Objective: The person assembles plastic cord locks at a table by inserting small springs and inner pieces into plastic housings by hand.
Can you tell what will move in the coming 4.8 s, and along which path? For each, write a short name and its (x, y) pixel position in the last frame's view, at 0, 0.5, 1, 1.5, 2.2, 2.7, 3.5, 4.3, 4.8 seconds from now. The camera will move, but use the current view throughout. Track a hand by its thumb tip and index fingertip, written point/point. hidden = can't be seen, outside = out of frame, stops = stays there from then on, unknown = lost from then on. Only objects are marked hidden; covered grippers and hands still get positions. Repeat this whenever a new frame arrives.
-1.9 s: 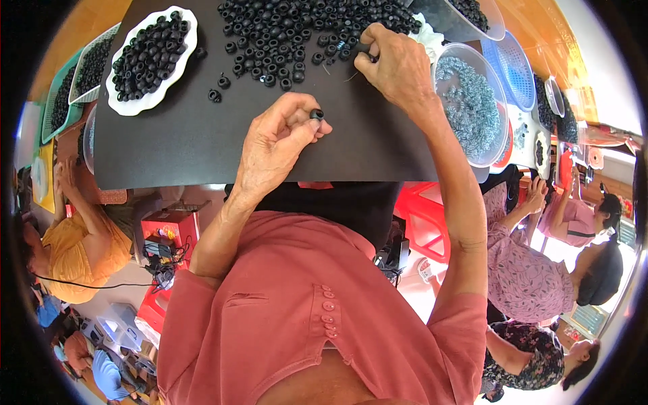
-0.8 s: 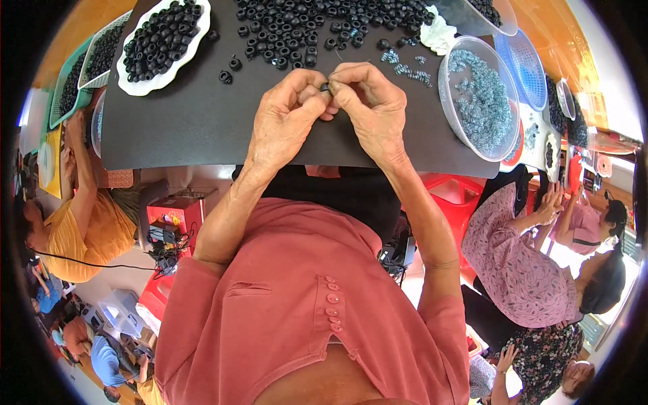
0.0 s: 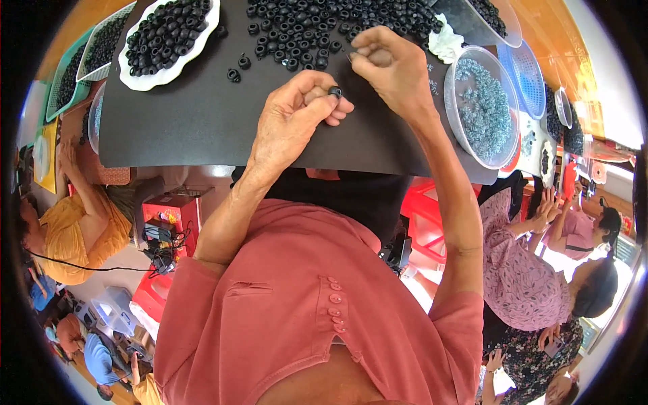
small black cord lock inner piece: (351, 58) (345, 92) (337, 93) (344, 94) hidden hidden hidden hidden hidden
left hand: (330, 96)/(336, 86) (331, 96)/(339, 88) (323, 91)/(338, 90) (328, 91)/(343, 90) (328, 90)/(344, 86) (329, 83)/(346, 84) (315, 80)/(338, 87) (325, 87)/(342, 87) (334, 90)/(344, 79)
right hand: (357, 58)/(353, 48) (354, 90)/(340, 82) (345, 96)/(344, 86) (347, 103)/(343, 81) (341, 102)/(340, 76) (338, 103)/(344, 76) (484, 16)/(489, 11) (362, 39)/(361, 33) (375, 53)/(370, 45)

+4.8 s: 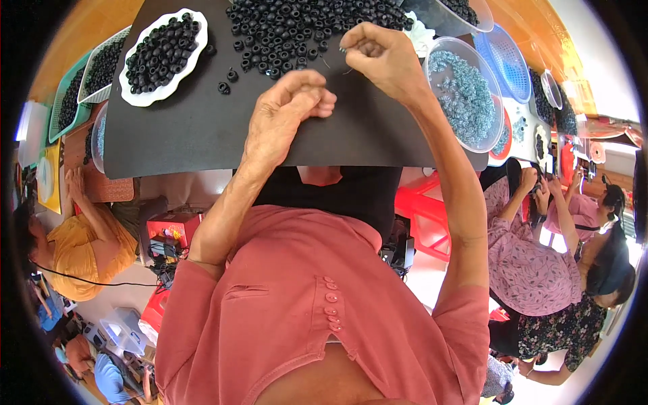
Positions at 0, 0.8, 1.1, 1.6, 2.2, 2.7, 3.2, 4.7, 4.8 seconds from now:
small tangled blue metal springs: (343, 50) (329, 90) (333, 87) (333, 88) (337, 85) (333, 88) (341, 88) stops
left hand: (315, 92)/(324, 81) (328, 97)/(324, 88) (327, 90)/(327, 93) (332, 97)/(331, 87) (332, 86)/(328, 98) (330, 92)/(328, 84) (330, 94)/(331, 89) (335, 90)/(340, 85) (334, 91)/(339, 85)
right hand: (351, 55)/(346, 48) (341, 89)/(334, 84) (341, 89)/(337, 83) (343, 85)/(338, 83) (342, 88)/(340, 81) (342, 89)/(340, 83) (346, 87)/(346, 84) (347, 87)/(350, 87) (348, 87)/(351, 86)

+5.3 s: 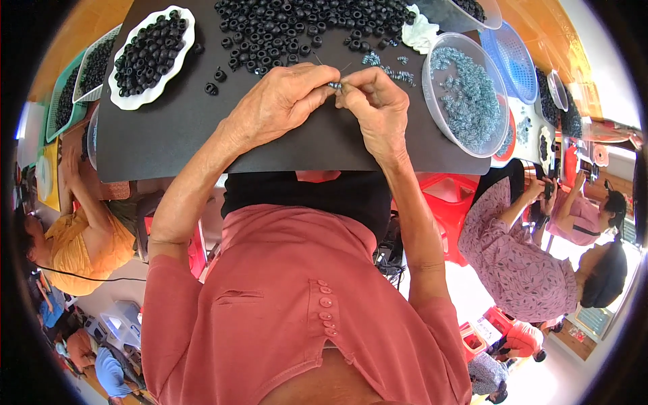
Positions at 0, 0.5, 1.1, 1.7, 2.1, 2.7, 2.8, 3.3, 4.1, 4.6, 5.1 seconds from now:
left hand: (329, 92)/(334, 79) (324, 93)/(331, 81) (323, 96)/(334, 82) (327, 98)/(334, 86) (329, 94)/(334, 88) (336, 82)/(343, 87) (338, 86)/(345, 88) (340, 73)/(344, 87) (336, 74)/(332, 89) (326, 53)/(337, 48) (335, 88)/(342, 77)

